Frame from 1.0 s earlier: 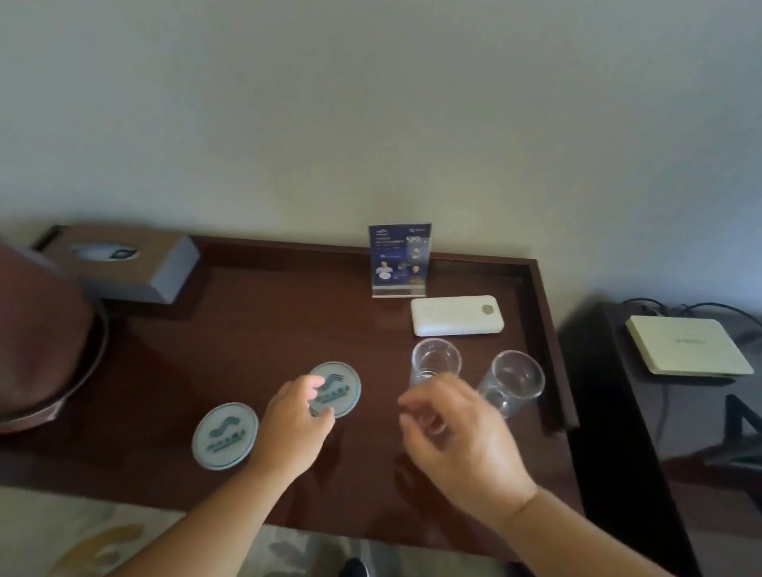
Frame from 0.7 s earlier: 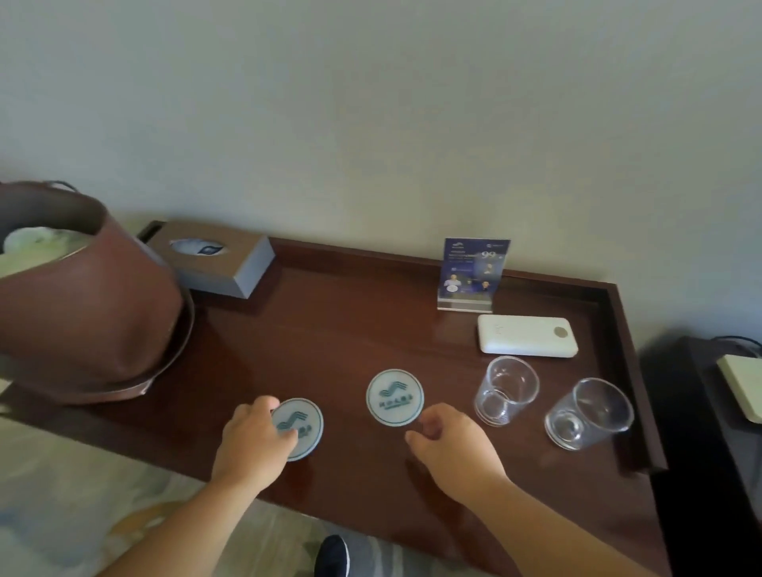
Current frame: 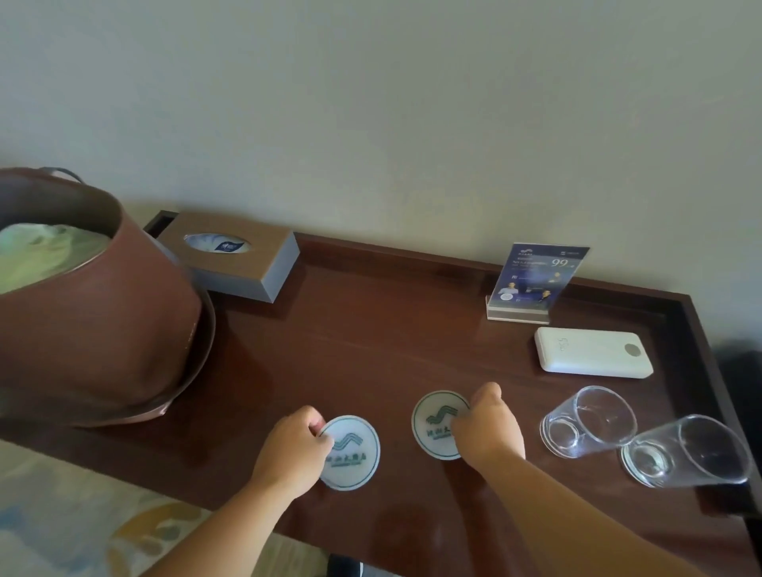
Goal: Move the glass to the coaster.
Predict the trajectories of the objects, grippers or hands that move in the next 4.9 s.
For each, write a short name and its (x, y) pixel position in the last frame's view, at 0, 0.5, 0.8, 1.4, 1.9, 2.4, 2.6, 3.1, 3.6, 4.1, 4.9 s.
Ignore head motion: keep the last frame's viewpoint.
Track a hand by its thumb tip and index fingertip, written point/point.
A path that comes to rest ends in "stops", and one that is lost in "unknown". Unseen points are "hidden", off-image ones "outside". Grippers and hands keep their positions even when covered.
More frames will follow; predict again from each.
round white coaster with green logo: (348, 452) (342, 325) (361, 286) (366, 282) stops
round white coaster with green logo: (443, 425) (418, 335) (420, 298) stops
clear drinking glass: (588, 422) (588, 422) (588, 422) (588, 422) (588, 422) (588, 422) (588, 422) (579, 421) (560, 409) (377, 301) (363, 259)
clear drinking glass: (685, 452) (685, 452) (685, 452) (685, 452) (685, 452) (685, 452) (685, 452) (666, 453) (645, 439) (473, 321) (433, 278)
left hand: (324, 433)/(319, 437) (324, 309)/(332, 307) (347, 267)/(354, 265) (373, 302)/(361, 277) (376, 301)/(357, 278) (476, 362)/(489, 335) (554, 429)/(567, 376) (614, 461)/(588, 391) (596, 450)/(579, 393) (397, 320)/(377, 284) (372, 270)/(357, 245)
right hand: (463, 416)/(476, 403) (436, 325)/(435, 326) (438, 290)/(438, 289) (403, 303)/(431, 282) (404, 299)/(430, 283) (471, 415)/(471, 406) (579, 503)/(591, 505) (664, 476)/(738, 453) (635, 448)/(682, 422) (452, 324)/(484, 295) (404, 272)/(435, 250)

